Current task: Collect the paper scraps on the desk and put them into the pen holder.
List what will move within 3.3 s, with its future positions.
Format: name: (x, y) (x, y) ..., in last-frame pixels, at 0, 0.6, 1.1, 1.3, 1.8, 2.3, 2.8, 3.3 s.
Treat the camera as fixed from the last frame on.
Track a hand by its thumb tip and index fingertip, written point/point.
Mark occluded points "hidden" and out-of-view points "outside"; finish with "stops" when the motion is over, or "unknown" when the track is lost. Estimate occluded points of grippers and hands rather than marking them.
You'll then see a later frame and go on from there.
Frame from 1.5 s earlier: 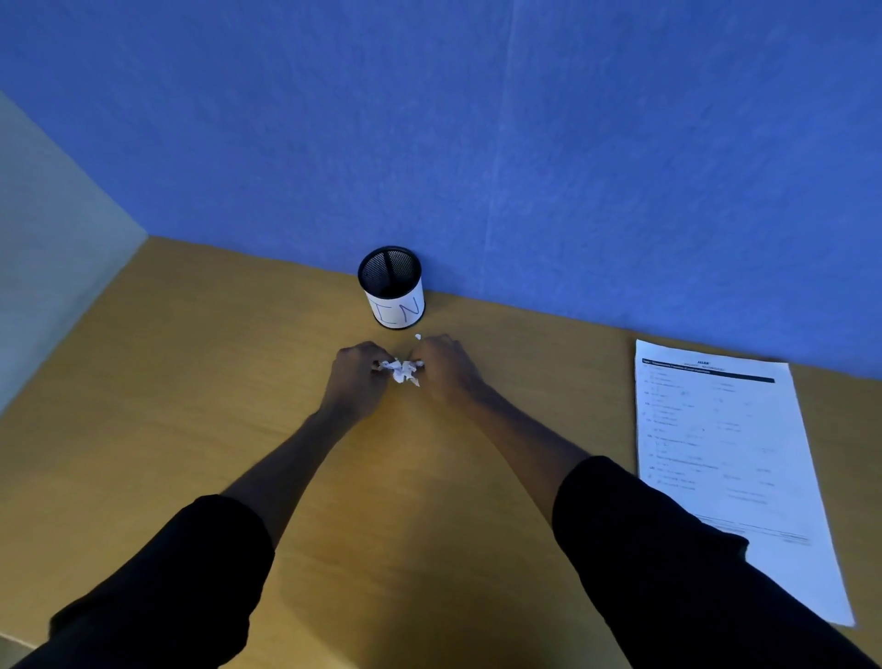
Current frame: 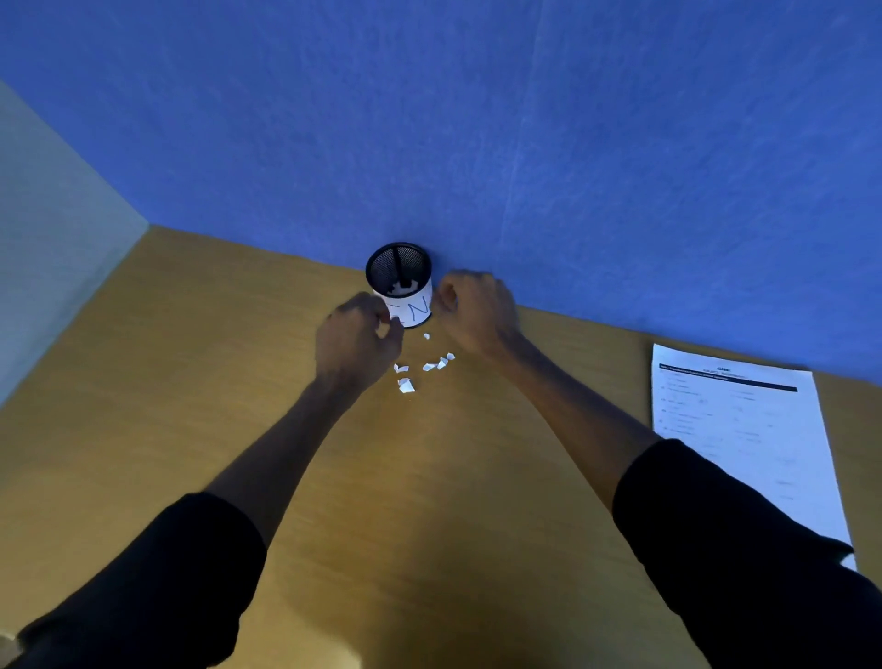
pair of white paper scraps: (404, 379) (408, 382) (405, 378) (385, 360) hidden hidden hidden hidden
small cluster of white paper scraps: (437, 364) hidden hidden hidden (404, 265) hidden hidden hidden
left hand: (392, 320)/(384, 321) (407, 390)/(415, 374) (399, 385)/(413, 381) (389, 357)/(403, 355) (378, 262)/(397, 257) (391, 286)/(396, 280) (420, 339)/(420, 336) (415, 346)/(420, 343)
right hand: (439, 294)/(449, 303) (435, 353)/(432, 360) (431, 338)/(424, 337) (429, 335)/(421, 339) (417, 266)/(405, 275) (451, 303)/(445, 295) (448, 334)/(449, 334) (445, 334)/(447, 328)

